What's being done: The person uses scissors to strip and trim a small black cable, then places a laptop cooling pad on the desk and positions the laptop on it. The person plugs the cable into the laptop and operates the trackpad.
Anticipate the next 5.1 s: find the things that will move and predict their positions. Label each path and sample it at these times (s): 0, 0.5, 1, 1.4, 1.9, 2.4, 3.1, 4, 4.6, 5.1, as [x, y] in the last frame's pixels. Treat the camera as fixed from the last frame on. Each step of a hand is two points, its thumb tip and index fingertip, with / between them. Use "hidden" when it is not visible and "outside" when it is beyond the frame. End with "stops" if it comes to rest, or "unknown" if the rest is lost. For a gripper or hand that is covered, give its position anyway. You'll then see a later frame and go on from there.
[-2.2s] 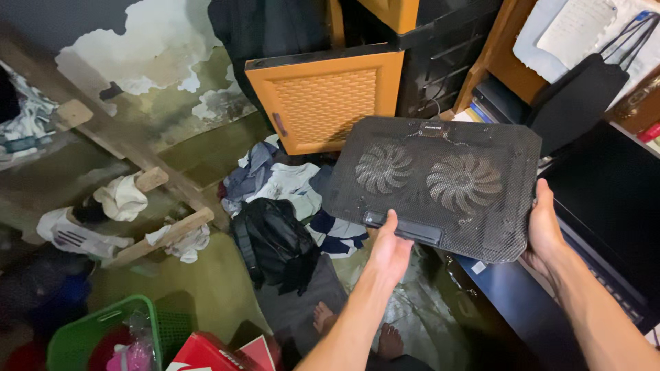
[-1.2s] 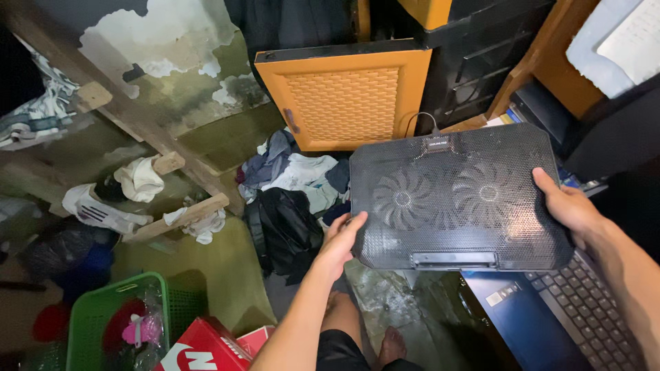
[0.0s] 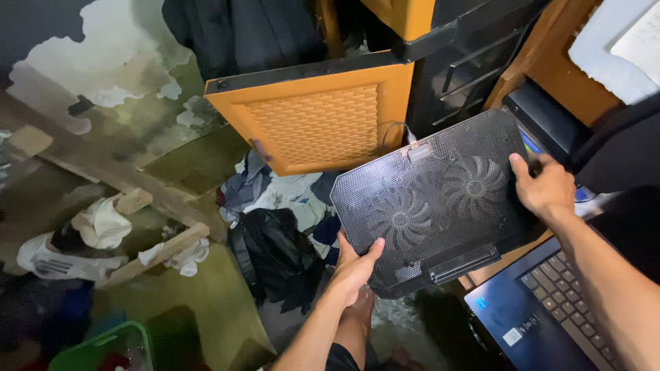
black dual-fan laptop cooling pad: [438, 204] [451, 198] [458, 195] [457, 212] stops
wooden desk drawer: hidden hidden hidden outside outside outside outside outside [488, 370] outside
small black tape roll: hidden hidden [497, 243] [471, 280] [477, 319] [493, 324] [478, 347] hidden hidden hidden
left hand: [382, 241]/[345, 222] [403, 233]/[358, 225] [413, 252]/[361, 228] [416, 321]/[411, 305] [439, 291]/[458, 298] [463, 303]/[500, 328] [498, 353]/[483, 336] [480, 364]/[434, 347] [465, 368]/[433, 354] outside
right hand: [512, 159]/[530, 161] [512, 196]/[543, 173] [483, 236]/[502, 229] [459, 274]/[476, 260] [462, 308]/[473, 288] [482, 321]/[490, 298] outside/[497, 333] outside outside outside

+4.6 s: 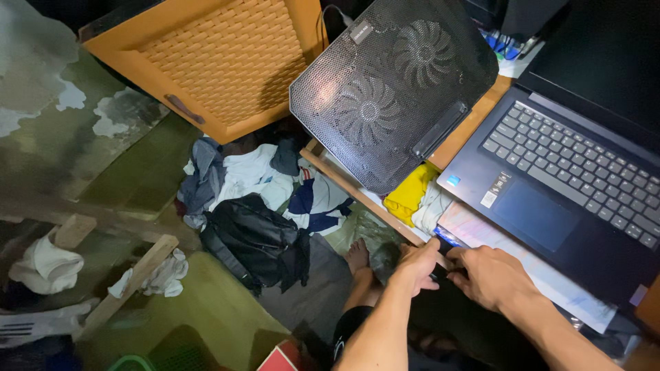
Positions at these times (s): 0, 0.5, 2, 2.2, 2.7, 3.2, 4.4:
black dual-fan laptop cooling pad: [394, 91] [394, 91] [394, 91] [394, 91] [394, 91] [394, 91] [402, 103]
wooden desk drawer: [454, 232] [457, 240] [418, 201] stops
small black tape roll: hidden hidden [623, 249] [588, 214] [366, 31] outside hidden
left hand: [436, 242]/[409, 246] [443, 246]/[423, 258] [489, 199]/[461, 192] [463, 174]/[440, 157] [362, 45]/[358, 29] outside [336, 161]/[335, 151]
right hand: [457, 279]/[455, 264] [467, 252]/[465, 243] [606, 235]/[619, 236] [570, 199]/[581, 198] [390, 13]/[388, 10] outside [336, 101]/[327, 67]

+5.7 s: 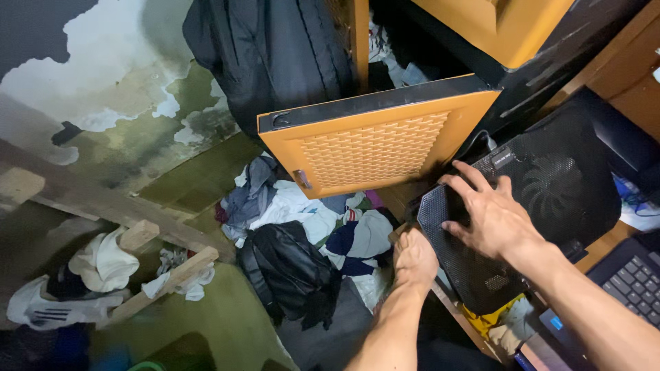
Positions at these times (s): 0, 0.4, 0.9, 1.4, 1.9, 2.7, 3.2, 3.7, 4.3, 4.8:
black dual-fan laptop cooling pad: [519, 211] [521, 211] [516, 212] [518, 212] [499, 227] [490, 226] [469, 235] [468, 261] [501, 274] [523, 275]
left hand: [426, 244]/[425, 237] [419, 251]/[422, 239] [407, 217]/[408, 216] [429, 208]/[395, 208] [424, 215]/[410, 201] [415, 197]/[402, 214] [398, 190]/[386, 200] [412, 201]/[399, 204] [461, 213]/[441, 204] [495, 204]/[477, 197]
right hand: [449, 231]/[441, 179] [448, 231]/[443, 181] [420, 250]/[439, 178] [458, 221]/[472, 173] [549, 228]/[597, 206] [576, 229]/[603, 223] [560, 250]/[577, 259] [559, 303]/[564, 322] [589, 340]/[586, 351] [598, 364]/outside

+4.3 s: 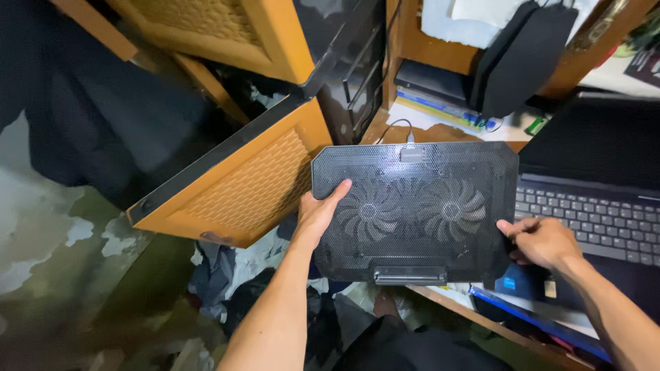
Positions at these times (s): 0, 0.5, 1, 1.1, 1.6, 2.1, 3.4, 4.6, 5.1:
black dual-fan laptop cooling pad: [412, 213] [429, 204] [429, 209] [427, 208] [424, 209] [422, 215] [461, 222] stops
dark blue laptop: [588, 222] [588, 222] [588, 222] [588, 222] [588, 222] [588, 222] outside outside outside
left hand: [349, 184]/[339, 184] [371, 163]/[363, 164] [369, 165]/[348, 161] [369, 165]/[334, 166] [367, 194]/[327, 199] [368, 212]/[321, 193] [612, 148]/[575, 143] [632, 150]/[608, 142] outside/[638, 135]
right hand: [500, 226]/[506, 235] [516, 239]/[519, 251] [518, 239]/[526, 251] [518, 238]/[525, 247] [518, 245]/[516, 250] [525, 256]/[527, 263] outside outside outside

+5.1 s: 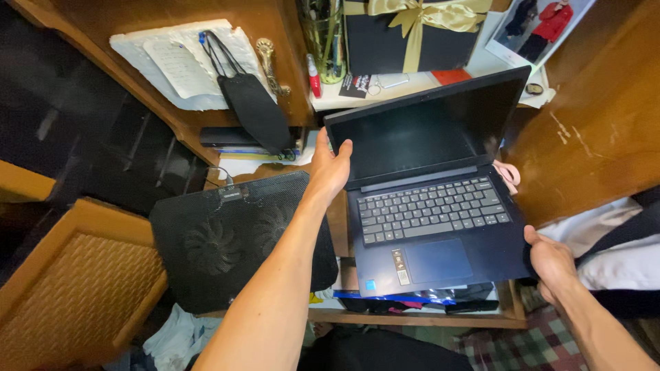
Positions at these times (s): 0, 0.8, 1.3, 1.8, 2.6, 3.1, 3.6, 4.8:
black dual-fan laptop cooling pad: [244, 242] [243, 240] [269, 230] [279, 217] [284, 225] stops
dark blue laptop: [431, 208] [435, 205] [440, 208] [442, 207] [453, 192] [460, 189] [470, 193] [261, 202]
left hand: [350, 139]/[333, 122] [302, 201]/[294, 166] [327, 187]/[331, 162] [341, 185]/[347, 156] [350, 119]/[345, 114] [331, 122]/[334, 118] [336, 123]/[339, 121] [88, 173]/[98, 173]
right hand: [529, 230]/[519, 234] [528, 227]/[520, 232] [538, 230]/[527, 233] [540, 231]/[530, 232] [559, 226]/[541, 224] [578, 223]/[569, 221] [599, 232]/[590, 229] [332, 244]/[341, 218]

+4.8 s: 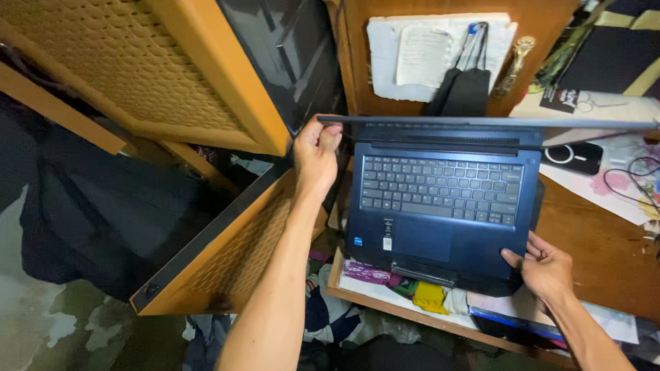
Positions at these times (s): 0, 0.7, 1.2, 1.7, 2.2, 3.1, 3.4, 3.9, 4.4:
black dual-fan laptop cooling pad: [438, 229] [438, 229] [438, 229] [438, 229] [432, 218] [492, 225] [487, 226] stops
dark blue laptop: [440, 191] [428, 196] [425, 201] [425, 200] [426, 200] [487, 205] [493, 206] stops
left hand: [335, 123]/[340, 126] [335, 128]/[343, 130] [339, 131]/[348, 131] [341, 135]/[346, 130] [357, 205]/[330, 190] [419, 210]/[406, 194] [413, 164]/[409, 144] [415, 128]/[409, 122] [417, 101]/[410, 104]
right hand: [505, 254]/[516, 230] [486, 266]/[509, 250] [483, 268]/[506, 256] [481, 268]/[513, 256] [483, 264]/[521, 245] [556, 271]/[591, 251] [562, 259]/[583, 242] stops

